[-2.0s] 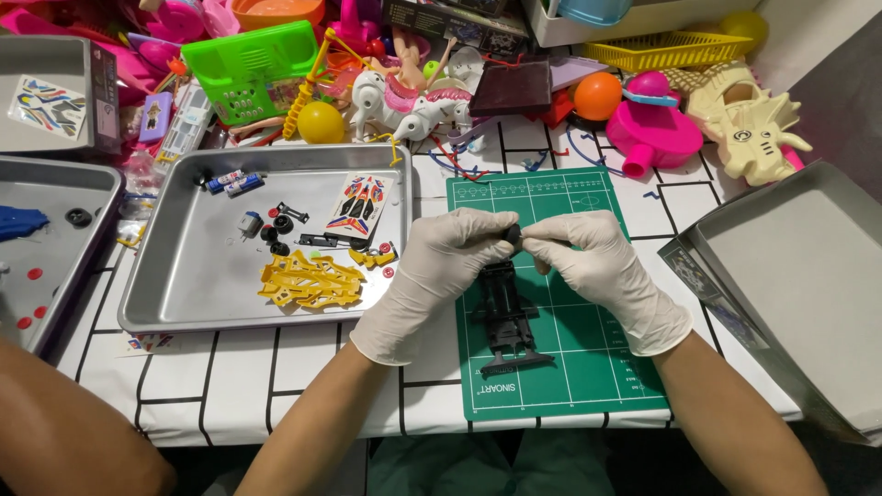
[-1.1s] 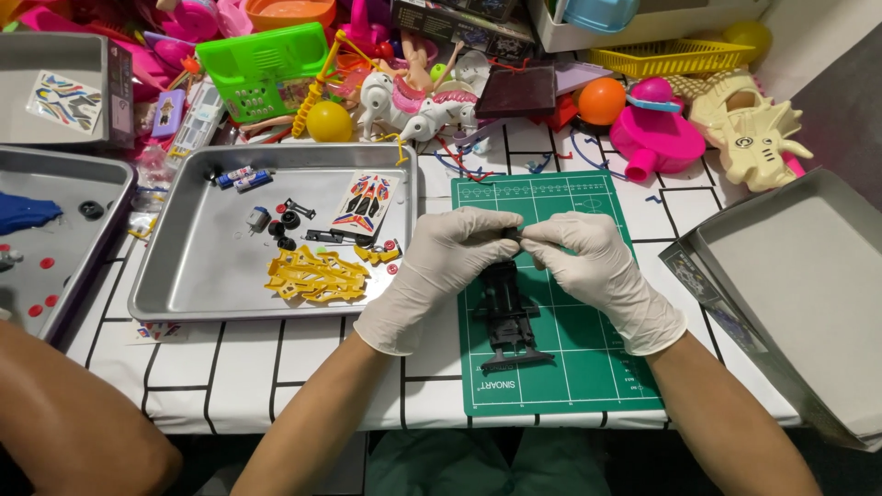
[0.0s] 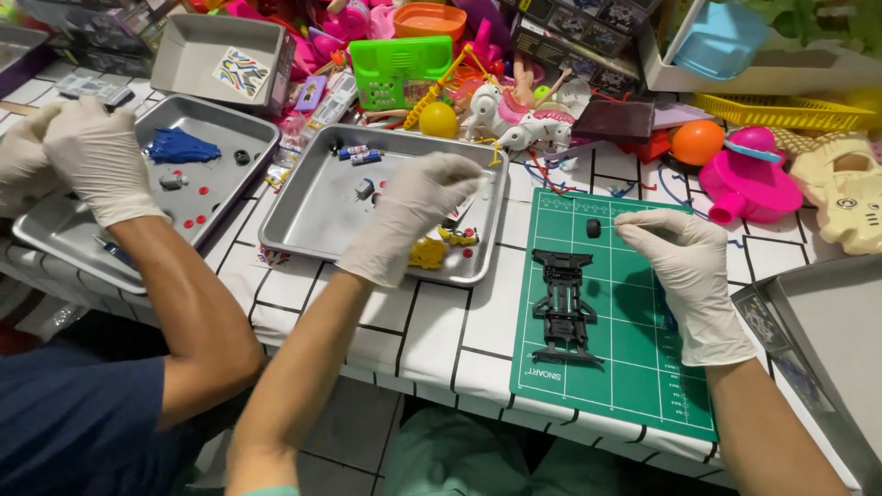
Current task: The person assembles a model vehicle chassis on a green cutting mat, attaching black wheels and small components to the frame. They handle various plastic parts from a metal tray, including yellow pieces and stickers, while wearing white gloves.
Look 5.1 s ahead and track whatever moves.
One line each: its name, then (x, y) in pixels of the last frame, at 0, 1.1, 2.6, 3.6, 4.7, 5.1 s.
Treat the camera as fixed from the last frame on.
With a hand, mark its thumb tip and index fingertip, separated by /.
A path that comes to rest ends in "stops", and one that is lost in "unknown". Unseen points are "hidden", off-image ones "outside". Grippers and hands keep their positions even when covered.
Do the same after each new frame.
black toy wheel: (594, 227) hidden (671, 248) hidden (666, 243) (663, 246)
black toy wheel: hidden (601, 210) (619, 219) (619, 226) (601, 215) (603, 218)
left hand: (482, 185)/(484, 175) (598, 223)/(615, 196) (612, 224)/(618, 207) (610, 232)/(617, 217) (608, 228)/(610, 200) (608, 231)/(610, 205)

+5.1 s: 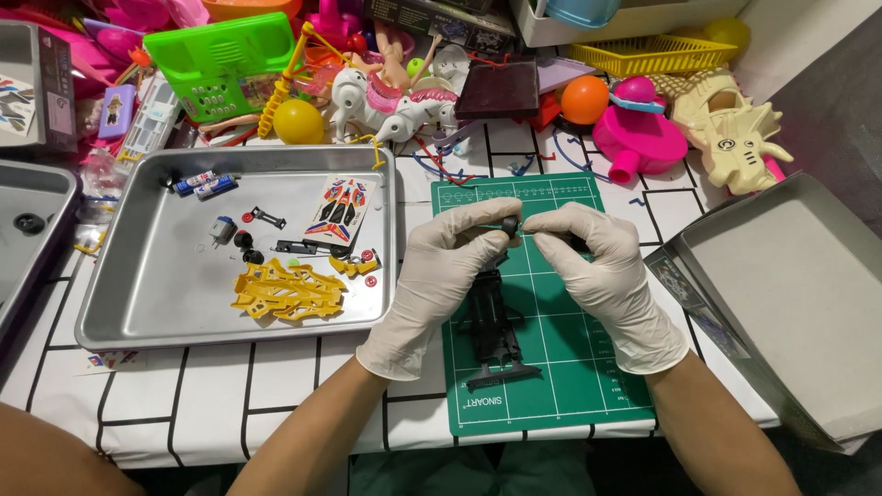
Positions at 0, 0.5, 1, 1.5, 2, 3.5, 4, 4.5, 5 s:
black toy wheel: (579, 244) (582, 235) (585, 226) (556, 216) (557, 207) stops
black toy wheel: (510, 225) (509, 235) (492, 223) (483, 225) (475, 227) stops
left hand: (518, 236)/(514, 203) (519, 246)/(513, 213) (496, 228)/(504, 198) (469, 231)/(491, 208) (430, 188)/(429, 162) (220, 243)/(242, 235) (158, 243)/(190, 213) (303, 251)/(323, 254) (299, 244)/(312, 249)
right hand: (534, 227)/(523, 223) (533, 231)/(521, 232) (547, 216)/(535, 208) (553, 198)/(551, 186) (556, 205)/(556, 188) (558, 201)/(569, 174) (563, 201)/(572, 169) stops

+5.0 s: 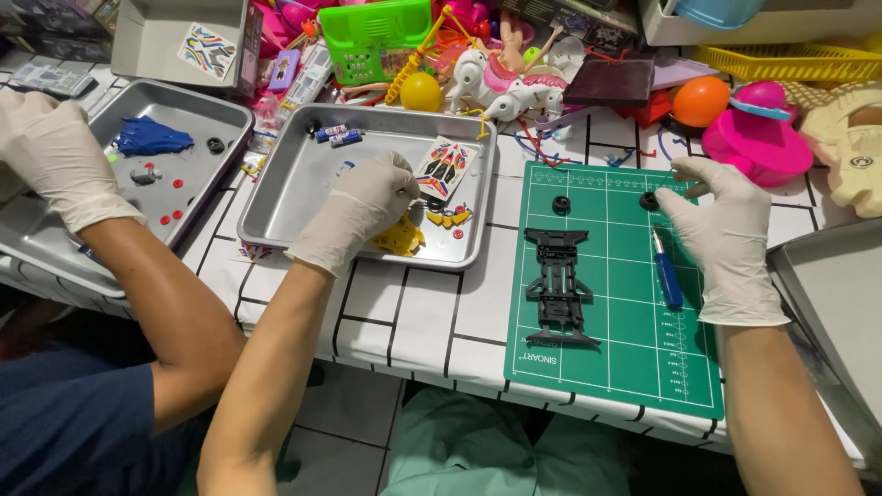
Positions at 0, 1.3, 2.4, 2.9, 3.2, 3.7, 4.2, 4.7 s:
black toy wheel: hidden hidden hidden (517, 178) (583, 197) (578, 200) (581, 206) (580, 208)
left hand: (403, 194)/(413, 201) (399, 176)/(396, 184) (371, 176)/(361, 171) (520, 198)/(530, 148) (587, 218)/(592, 176) (586, 218)/(594, 184) (584, 218)/(595, 189) (584, 226)/(589, 198)
right hand: (660, 189)/(674, 161) (666, 177)/(703, 129) (591, 220)/(583, 217) (597, 214)/(592, 206) (613, 203)/(610, 193) (609, 209)/(601, 203) (607, 213)/(596, 212) (605, 211)/(592, 211)

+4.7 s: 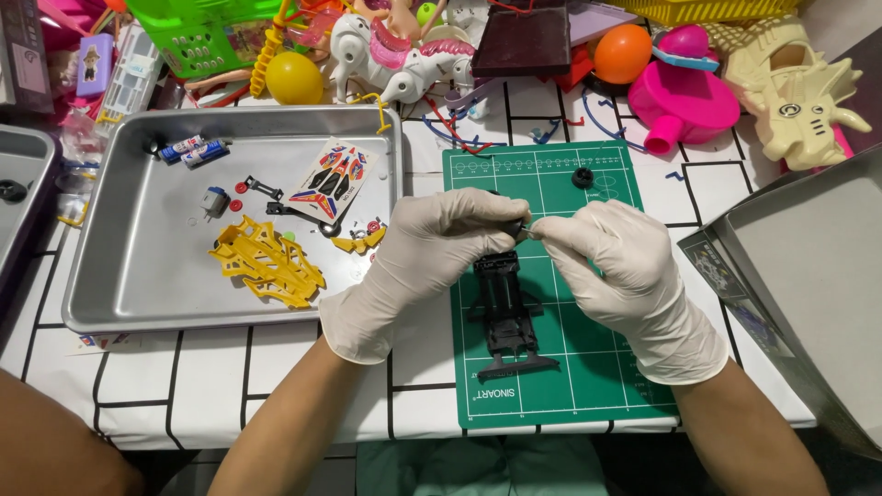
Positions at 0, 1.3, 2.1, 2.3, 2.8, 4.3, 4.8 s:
left hand: (523, 244)/(523, 209) (508, 225)/(519, 198) (517, 246)/(513, 216) (518, 245)/(520, 219) (521, 253)/(517, 222) (511, 248)/(530, 224) (510, 230)/(512, 200)
right hand: (546, 227)/(531, 230) (538, 223)/(522, 219) (535, 228)/(503, 223) (530, 233)/(512, 242) (526, 238)/(511, 243) (520, 243)/(507, 256) (520, 231)/(516, 244)

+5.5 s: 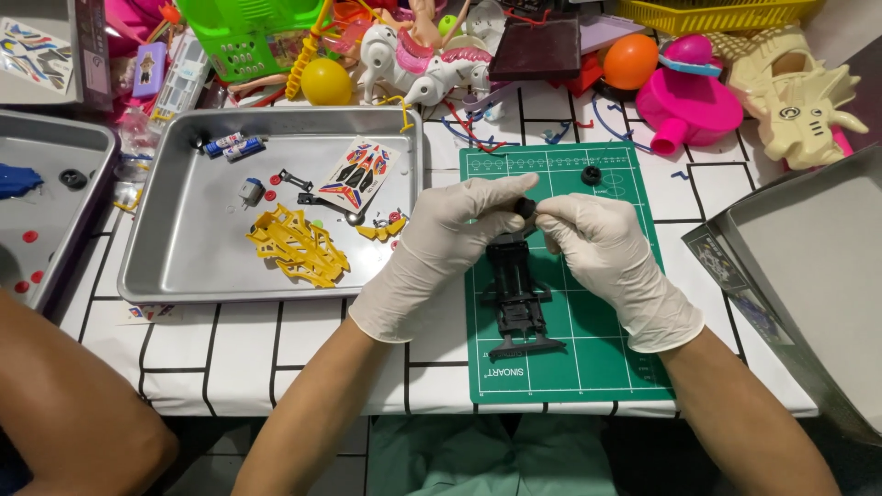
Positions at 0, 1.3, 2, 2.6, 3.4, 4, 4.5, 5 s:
yellow car body shell: (298, 247) (298, 247) (298, 247) (298, 247) (231, 242) (193, 240) stops
sticker sheet: (357, 174) (357, 174) (357, 174) (357, 174) (357, 174) (360, 175) (333, 150) (348, 153)
left hand: (532, 221)/(534, 182) (526, 230)/(524, 208) (521, 215)/(523, 188) (522, 216)/(523, 187) (178, 205)/(198, 193) (302, 207)/(356, 170) (309, 130)/(311, 118) (312, 148)/(321, 138)
right hand: (538, 210)/(528, 217) (536, 215)/(532, 230) (532, 213)/(525, 224) (535, 213)/(535, 215) (549, 209)/(545, 205) (551, 209)/(545, 198) (548, 211)/(544, 205) (549, 216)/(545, 208)

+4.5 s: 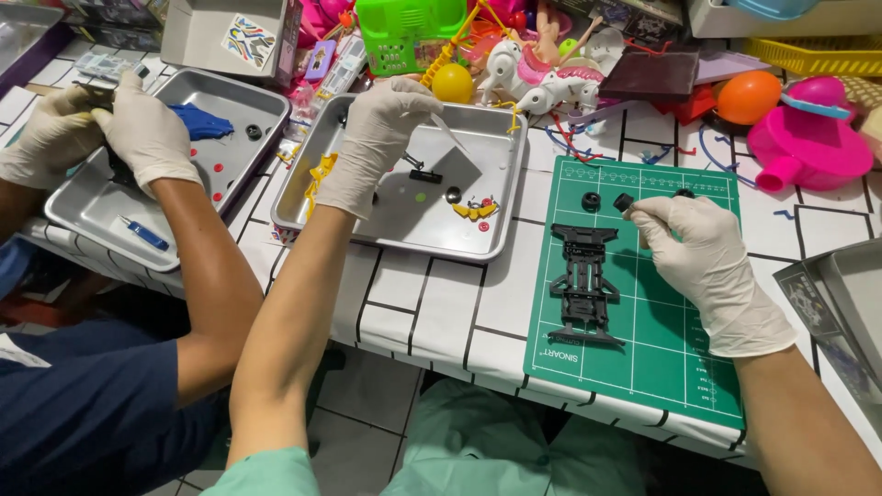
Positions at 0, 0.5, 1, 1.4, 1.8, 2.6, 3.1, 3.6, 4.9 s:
black toy wheel: (623, 203) (623, 207) (620, 206) (627, 207) (657, 193) (633, 208) (630, 216) (626, 217) (622, 223)
black rubber tire: (453, 194) (453, 194) (461, 193) (458, 162) (630, 186) (623, 206) (624, 217) (621, 218) (618, 225)
left hand: (437, 116)/(442, 105) (433, 133)/(442, 126) (457, 201)/(465, 195) (463, 175)/(479, 155) (640, 187)/(655, 162) (631, 217)/(636, 186) (629, 223)/(631, 195) (627, 225)/(628, 199) (614, 234)/(621, 207)
right hand: (635, 216)/(632, 210) (635, 221)/(632, 213) (630, 222)/(628, 207) (640, 209)/(635, 204) (654, 197)/(659, 185) (635, 215)/(635, 206) (634, 214)/(633, 215) (632, 212)/(629, 217) (627, 218)/(631, 223)

